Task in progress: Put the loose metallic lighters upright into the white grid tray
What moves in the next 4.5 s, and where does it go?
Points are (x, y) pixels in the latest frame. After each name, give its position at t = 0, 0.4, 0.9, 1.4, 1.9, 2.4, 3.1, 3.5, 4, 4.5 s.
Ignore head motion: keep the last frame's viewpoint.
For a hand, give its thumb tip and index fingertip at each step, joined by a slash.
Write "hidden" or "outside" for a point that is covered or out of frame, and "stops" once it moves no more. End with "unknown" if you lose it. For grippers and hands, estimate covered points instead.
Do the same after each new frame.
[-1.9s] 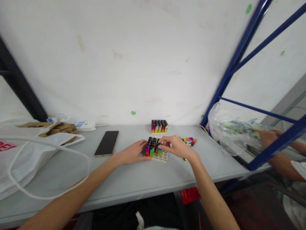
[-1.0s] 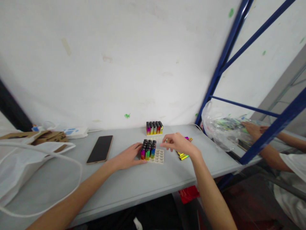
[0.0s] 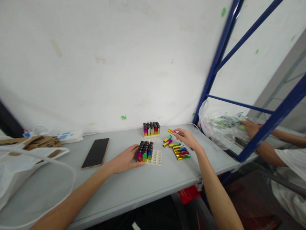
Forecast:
magenta and gold lighter: (173, 132) (164, 132) (164, 134) (162, 134) (154, 154) (150, 156) stops
red and gold lighter: (184, 145) (184, 145) (184, 145) (184, 145) (184, 145) (184, 145) (189, 145) (179, 131) (163, 137) (162, 136)
right hand: (173, 134)/(172, 133) (163, 126)/(162, 131) (157, 131)/(162, 139) (156, 132)/(159, 139) (151, 153)/(155, 156) (149, 159)/(156, 160) (188, 144)/(187, 140) (177, 133)/(178, 130) (162, 129)/(158, 130) (156, 133)/(161, 141)

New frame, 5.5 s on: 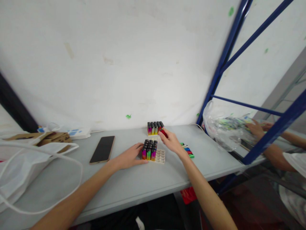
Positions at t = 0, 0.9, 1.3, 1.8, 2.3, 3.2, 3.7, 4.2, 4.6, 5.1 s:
red and gold lighter: (164, 133) (161, 146) (159, 146) (159, 146) (159, 146) (159, 146) (159, 146) (159, 146) (159, 146) hidden
green and gold lighter: (172, 138) (172, 138) (172, 138) (172, 138) (172, 140) (169, 129) (167, 135) (166, 136) (161, 148) (159, 148)
right hand: (159, 133)/(161, 138) (159, 148)/(160, 149) (164, 148)/(162, 147) (171, 143)/(170, 140) (171, 144)/(172, 141) (165, 128)/(167, 134) (162, 134)/(167, 140) (161, 137)/(162, 140) (160, 147)/(164, 150) (161, 149)/(166, 151)

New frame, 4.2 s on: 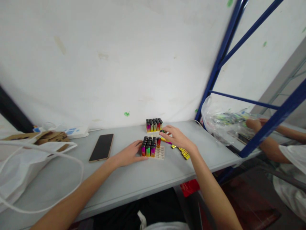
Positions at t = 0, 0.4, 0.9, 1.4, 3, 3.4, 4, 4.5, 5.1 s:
green and gold lighter: (164, 132) (160, 144) (159, 144) (158, 144) (158, 144) (158, 144) (158, 144) hidden hidden
purple and gold lighter: (166, 141) (166, 140) (166, 139) (166, 138) (167, 128) (164, 135) (159, 146) (159, 146) (157, 148)
right hand: (160, 134)/(161, 137) (159, 143)/(163, 146) (160, 145)/(165, 147) (165, 140)/(167, 139) (163, 124)/(166, 133) unknown

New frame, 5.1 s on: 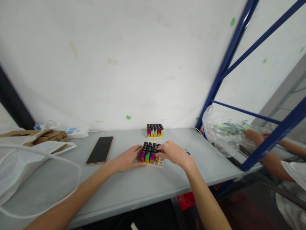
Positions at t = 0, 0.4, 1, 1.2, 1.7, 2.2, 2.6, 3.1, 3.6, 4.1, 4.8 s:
green and gold lighter: (175, 153) (175, 153) (175, 153) (175, 153) (172, 141) (171, 137) (168, 135) (169, 138) (168, 140) (159, 156) (158, 155)
right hand: (157, 155)/(159, 158) (157, 154)/(161, 159) (178, 147)/(177, 146) (181, 150)/(178, 147) (173, 139)/(173, 137) (170, 129)/(168, 130) (167, 128)/(163, 134) (167, 131)/(168, 141) (165, 142)/(165, 144) (157, 152)/(164, 155) (157, 153)/(164, 157)

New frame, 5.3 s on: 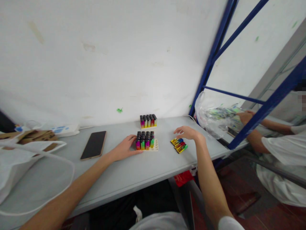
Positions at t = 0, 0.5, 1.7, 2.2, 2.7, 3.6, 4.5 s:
silver and gold lighter: (175, 140) (172, 133) (166, 125) hidden hidden (152, 144) (152, 145)
right hand: (178, 137)/(174, 134) (171, 134)/(174, 136) (166, 116)/(165, 122) unknown

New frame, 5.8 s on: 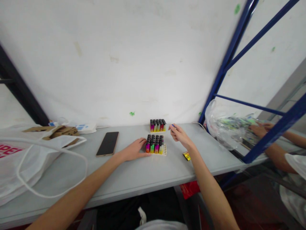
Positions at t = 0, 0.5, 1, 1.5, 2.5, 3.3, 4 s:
blue and gold lighter: (174, 128) (173, 131) (171, 130) (166, 138) stops
red and gold lighter: (186, 155) (186, 155) (186, 155) (186, 155) (186, 153) (174, 134) (172, 132)
right hand: (169, 125)/(170, 130) (167, 128)/(171, 136) (167, 130)/(169, 136) (163, 138)/(167, 143) (187, 153)/(186, 151) (173, 133)/(174, 135) (166, 130)/(171, 136)

